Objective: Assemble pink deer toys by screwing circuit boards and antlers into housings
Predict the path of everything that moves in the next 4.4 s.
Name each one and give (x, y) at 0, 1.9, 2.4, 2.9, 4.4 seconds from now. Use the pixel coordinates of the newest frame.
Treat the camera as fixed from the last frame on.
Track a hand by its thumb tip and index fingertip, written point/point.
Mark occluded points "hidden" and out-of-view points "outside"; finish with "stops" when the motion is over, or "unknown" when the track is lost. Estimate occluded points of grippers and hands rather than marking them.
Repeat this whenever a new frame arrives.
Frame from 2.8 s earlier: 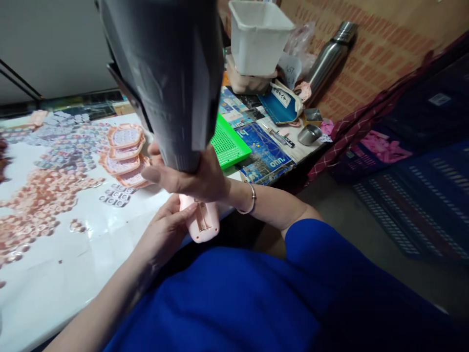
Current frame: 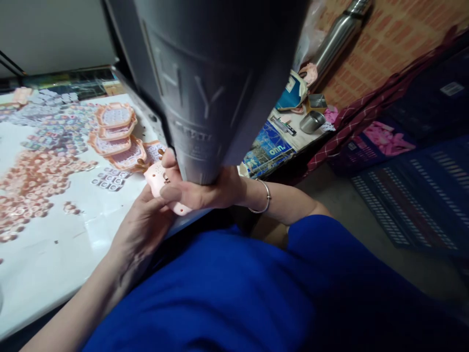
grey electric screwdriver: (205, 83) (220, 75) (173, 87) (203, 35) outside
pink deer toy phone with antlers: (166, 187) (166, 182) (171, 185) (176, 187) (126, 219)
right hand: (145, 193)/(174, 168) (104, 152)/(111, 153) (84, 204)/(170, 185) (131, 115)/(120, 95) (123, 229)/(121, 208)

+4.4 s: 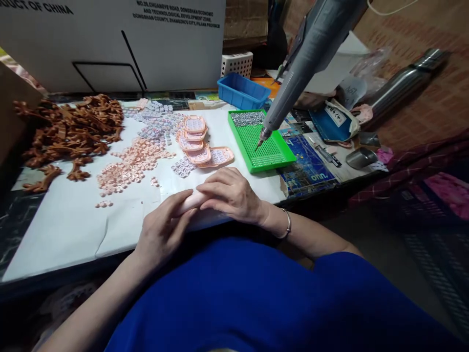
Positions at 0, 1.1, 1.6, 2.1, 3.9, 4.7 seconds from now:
pink deer toy phone with antlers: (195, 200) (187, 203) (167, 211) (13, 336) hidden hidden
pink toy back housing: hidden hidden hidden hidden outside (186, 160)
green circuit board with wired speaker: hidden hidden hidden hidden (114, 142) (196, 180)
left hand: (191, 209)/(193, 196) (179, 211)/(180, 201) (145, 202)/(155, 201) outside unknown
right hand: (199, 205)/(196, 190) (195, 207)/(190, 191) (201, 188)/(188, 171) (200, 196)/(199, 200) (176, 179)/(171, 153) (214, 175)/(214, 176)

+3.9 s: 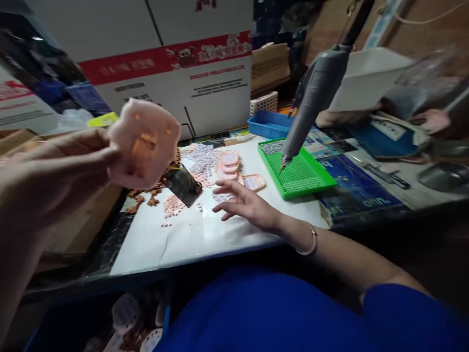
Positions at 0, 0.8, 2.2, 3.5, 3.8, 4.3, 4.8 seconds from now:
pink toy back housing: (144, 145) (224, 192) (253, 230) (244, 228) (243, 229) (241, 229) (245, 228)
green circuit board with wired speaker: (182, 184) (232, 207) (245, 213) (244, 218) (244, 219) (273, 209) (280, 222)
left hand: (132, 150)/(121, 152) (211, 204)/(204, 204) (244, 240)/(241, 232) (248, 248)/(249, 245) (263, 249)/(257, 239) (262, 246)/(258, 230) (254, 241)/(255, 241)
right hand: (217, 207)/(213, 186) (247, 203)/(248, 203) (268, 219)/(267, 221) (261, 209)/(250, 205) (244, 212)/(241, 212) (276, 204)/(268, 193) (282, 214)/(274, 215)

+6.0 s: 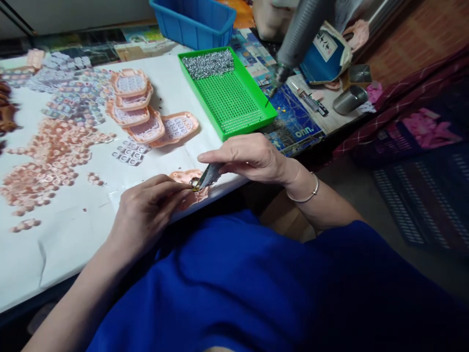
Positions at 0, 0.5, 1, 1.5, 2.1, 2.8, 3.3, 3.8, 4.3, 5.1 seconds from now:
pink toy back housing: (186, 186) (186, 185) (187, 185) (186, 185) (176, 189) (176, 189) (178, 198) (163, 205) stops
green circuit board with wired speaker: (209, 175) (215, 167) (214, 169) (199, 169) (183, 169) (177, 177) (178, 183) (172, 191) (168, 200) (169, 199)
left hand: (188, 189)/(190, 196) (189, 187)/(187, 196) (190, 188)/(189, 195) (190, 189)/(190, 196) (184, 202)/(190, 197) (184, 203)/(193, 197) (163, 212)/(151, 172) (171, 217)/(101, 170) (173, 215)/(96, 172) (176, 218)/(99, 174)
right hand: (214, 166)/(197, 161) (217, 171)/(204, 143) (215, 174)/(216, 156) unknown

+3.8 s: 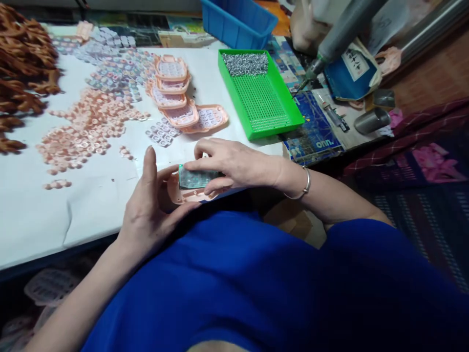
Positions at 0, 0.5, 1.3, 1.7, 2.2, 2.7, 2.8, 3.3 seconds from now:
grey electric screwdriver: (344, 31) (344, 31) (344, 31) (344, 31) (344, 31) outside outside outside
pink toy back housing: (192, 188) (190, 188) (190, 188) (191, 188) (199, 179) (212, 182) (221, 172) (232, 163)
green circuit board with wired speaker: (199, 177) (195, 185) (195, 184) (195, 184) (203, 185) (208, 180) (217, 169) (232, 160)
left hand: (194, 201)/(152, 143) (196, 200)/(148, 144) (199, 203)/(149, 146) (198, 205)/(150, 148) (201, 196)/(208, 171) (202, 189)/(208, 183) (214, 180)/(221, 176) (224, 173)/(230, 171)
right hand: (198, 188)/(187, 169) (203, 196)/(192, 181) (204, 195)/(194, 181) (203, 196)/(195, 182) (199, 194)/(198, 178) unknown

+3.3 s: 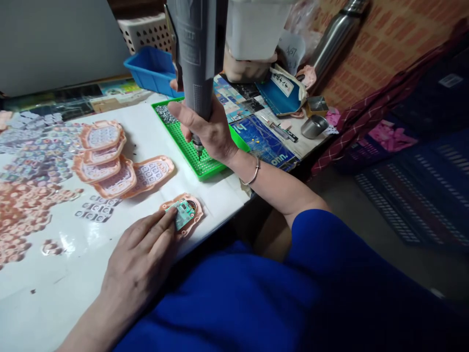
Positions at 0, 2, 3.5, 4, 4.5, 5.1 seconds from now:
grey electric screwdriver: (196, 57) (209, 47) (163, 120) (140, 128) (209, 13) outside
pink toy back housing: (180, 217) (172, 223) (140, 251) (141, 246) (143, 240) (143, 240)
green circuit board with wired speaker: (180, 214) (167, 222) hidden hidden (143, 237) (143, 237)
left hand: (172, 234)/(179, 228) (165, 235)/(174, 226) (162, 238)/(152, 218) (158, 238)/(156, 220) (77, 242)/(47, 214) outside
right hand: (157, 83)/(165, 84) (141, 73)/(154, 78) (88, 234)/(94, 251) (27, 304)/(80, 246) (64, 110)/(106, 71) (201, 92)/(223, 9)

